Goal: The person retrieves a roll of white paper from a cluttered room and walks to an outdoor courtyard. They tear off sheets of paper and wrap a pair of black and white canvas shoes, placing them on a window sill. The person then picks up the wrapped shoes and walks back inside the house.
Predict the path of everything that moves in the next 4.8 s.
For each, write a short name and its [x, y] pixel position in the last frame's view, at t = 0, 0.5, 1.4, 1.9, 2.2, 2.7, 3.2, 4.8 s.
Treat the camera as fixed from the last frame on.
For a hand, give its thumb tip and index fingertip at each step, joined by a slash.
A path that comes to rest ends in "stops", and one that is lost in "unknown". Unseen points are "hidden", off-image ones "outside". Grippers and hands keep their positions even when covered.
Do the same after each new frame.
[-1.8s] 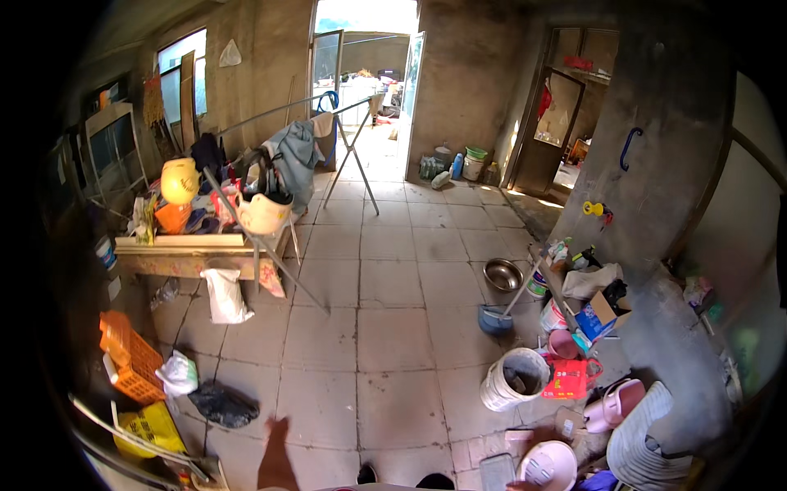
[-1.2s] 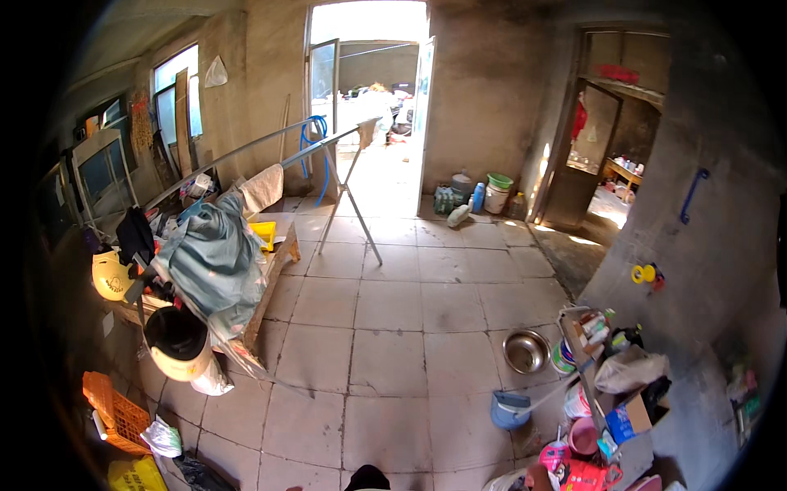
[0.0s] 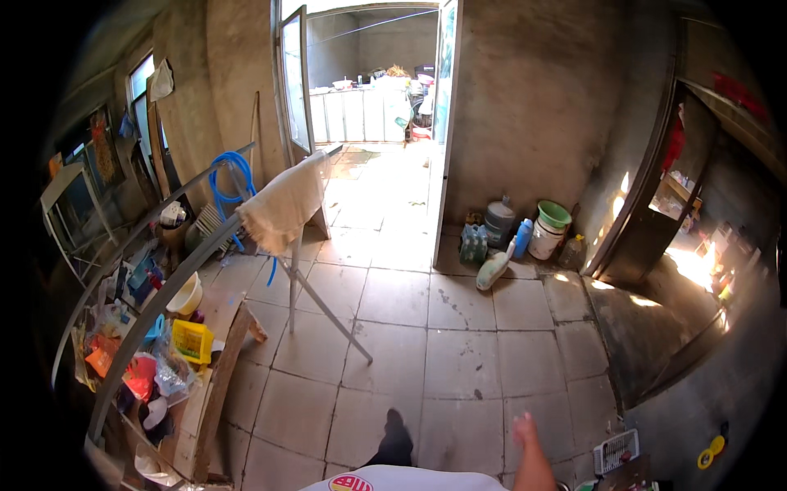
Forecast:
left hand: [317, 476]/[314, 478] [350, 318]/[329, 319] [338, 256]/[326, 263] [339, 177]/[334, 178] [338, 190]/[334, 196] [321, 178]/[318, 183] [313, 160]/[311, 163] [243, 152]/[244, 157]
right hand: [513, 421]/[520, 415] [510, 372]/[526, 370] [414, 205]/[419, 200] [426, 209]/[429, 212] [417, 162]/[426, 158] [386, 156]/[387, 159] [372, 146]/[372, 148] [288, 132]/[288, 133]

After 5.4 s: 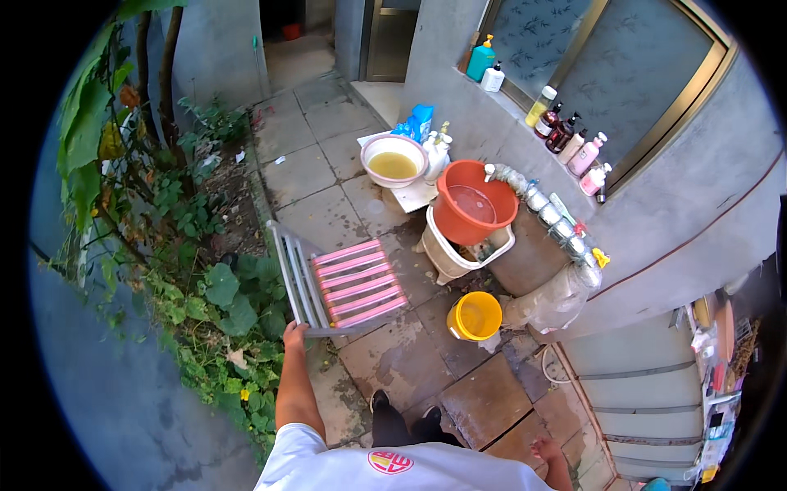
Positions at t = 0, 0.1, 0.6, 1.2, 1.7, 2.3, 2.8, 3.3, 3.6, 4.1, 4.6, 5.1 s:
folding chair with pink slatted seat: [344, 285] [345, 282] [324, 330] [313, 378] [307, 370] [254, 355] hidden hidden hidden hidden hidden hidden
left hand: [305, 323]/[302, 320] [307, 326]/[307, 322] [290, 386]/[291, 379] [270, 437]/[249, 433] [292, 406]/[266, 419] [327, 274]/[332, 289] [262, 209]/[259, 202] [245, 186]/[246, 190] [237, 132]/[235, 137] [258, 100]/[259, 102] [269, 72]/[270, 77] [278, 38]/[282, 41]
right hand: [532, 443]/[531, 446] [537, 435]/[536, 435] [517, 426]/[514, 422] [516, 364]/[512, 360] [513, 336]/[510, 336] [400, 255]/[400, 257] [388, 197]/[391, 201] [335, 109]/[336, 112] [334, 106]/[333, 106] [339, 86]/[339, 87] [321, 55]/[322, 57] [323, 45]/[324, 47]

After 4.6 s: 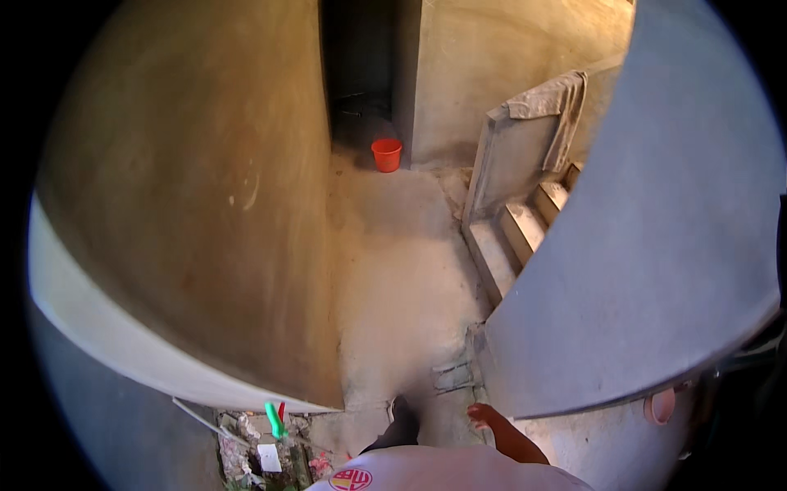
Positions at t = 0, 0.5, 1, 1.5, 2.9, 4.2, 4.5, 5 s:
left hand: [340, 459]/[344, 470] [358, 283]/[367, 297] [336, 258]/[340, 270] [355, 152]/[355, 162] [504, 126]/[502, 131] [580, 141]/[579, 143] [592, 141]/[591, 143] [590, 144]/[588, 145]
right hand: [464, 412]/[465, 415] [468, 344]/[471, 348] [455, 229]/[457, 232] [435, 193]/[438, 201] [507, 173]/[506, 176] [601, 175]/[600, 175] [613, 179]/[612, 180] [629, 163]/[628, 165]

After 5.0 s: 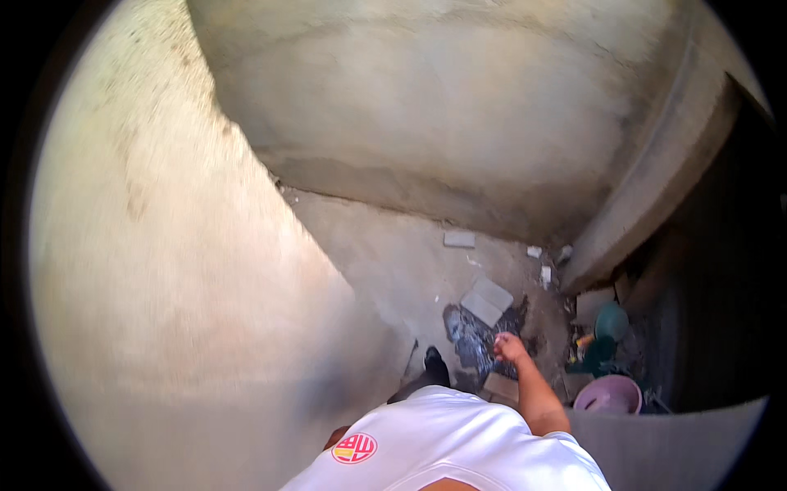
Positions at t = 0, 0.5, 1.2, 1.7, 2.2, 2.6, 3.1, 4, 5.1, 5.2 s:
roll of white paper: hidden hidden [161, 283] [161, 283] [161, 283] [161, 283] [161, 283] [187, 249] [275, 146] [289, 140]
left hand: [352, 434]/[354, 437] [361, 312]/[365, 316] [386, 312]/[394, 316] [289, 272]/[296, 275] [263, 262]/[264, 267] [256, 255]/[261, 258] [229, 232]/[233, 239] [224, 194]/[226, 197] [283, 140]/[287, 156] [297, 134]/[302, 150]
right hand: [494, 341]/[493, 338] [442, 273]/[445, 276] [387, 215]/[385, 218] [342, 186]/[342, 188] [270, 189]/[269, 191] [203, 212]/[201, 214] [170, 262]/[164, 267] [192, 243]/[186, 249] [259, 188]/[256, 185] [271, 193]/[268, 206]

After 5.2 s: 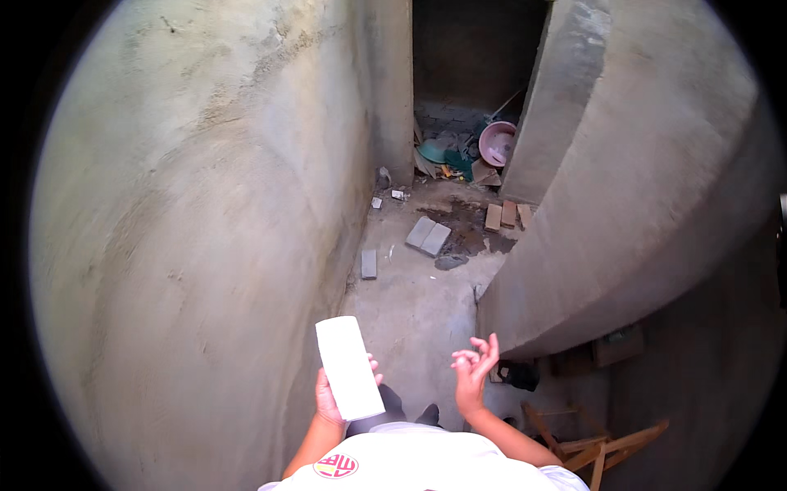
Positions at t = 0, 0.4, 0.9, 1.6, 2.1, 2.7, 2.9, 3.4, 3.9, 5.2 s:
roll of white paper: [349, 367] [370, 216] [443, 136] [510, 107] [597, 134] [657, 163] [679, 179] [701, 192] [713, 199] [727, 209]
left hand: [326, 365]/[357, 349] [360, 218]/[378, 217] [446, 151]/[434, 142] [509, 109]/[514, 114] [590, 135]/[594, 149] [652, 163]/[654, 175] [674, 182]/[675, 193] [692, 194]/[695, 204] [706, 197]/[708, 207] [723, 205]/[727, 213]
right hand: [461, 357]/[490, 335] [427, 234]/[443, 225] [446, 148]/[462, 142] [530, 128]/[528, 133] [619, 151]/[617, 156] [672, 183]/[671, 186] [693, 197]/[691, 199] [719, 213]/[719, 215] [733, 231]/[732, 233] [743, 236]/[742, 238]

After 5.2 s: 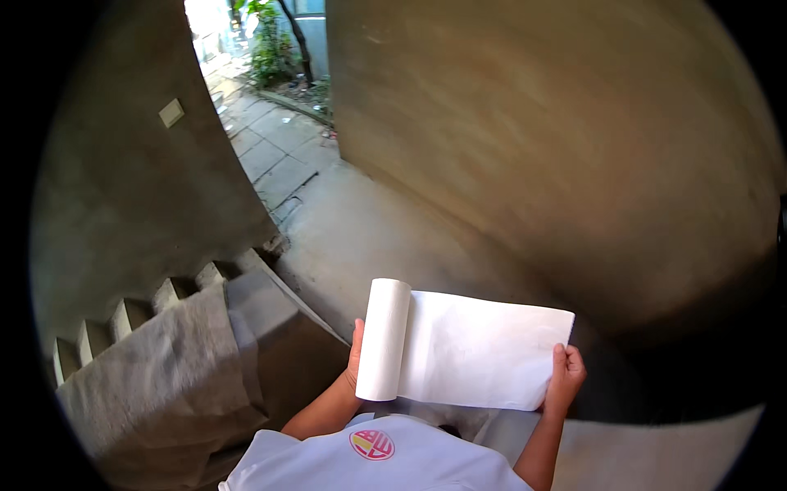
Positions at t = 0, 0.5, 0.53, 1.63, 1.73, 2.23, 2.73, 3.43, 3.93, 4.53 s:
roll of white paper: [382, 340] [367, 215] [369, 212] [316, 93] [312, 87] [273, 70] [242, 72] [229, 66] [228, 56] [225, 52]
torn sheet of white paper: hidden hidden hidden hidden hidden hidden [256, 75] [249, 54] [247, 51] [241, 45]
left hand: [355, 318]/[403, 316] [336, 208]/[374, 194] [338, 204]/[374, 190] [314, 88]/[315, 87] [309, 85]/[309, 82] [274, 70]/[268, 73] [247, 70]/[238, 76] [224, 63]/[228, 68] [223, 54]/[229, 57] [221, 52]/[224, 54]
right hand: [559, 348]/[554, 354] [500, 166]/[499, 173] [495, 162]/[495, 167] [329, 94]/[318, 101] [319, 90]/[309, 96] [282, 80]/[275, 86] [253, 76]/[253, 80] [246, 52]/[246, 57] [245, 50]/[245, 52] [238, 45]/[239, 47]

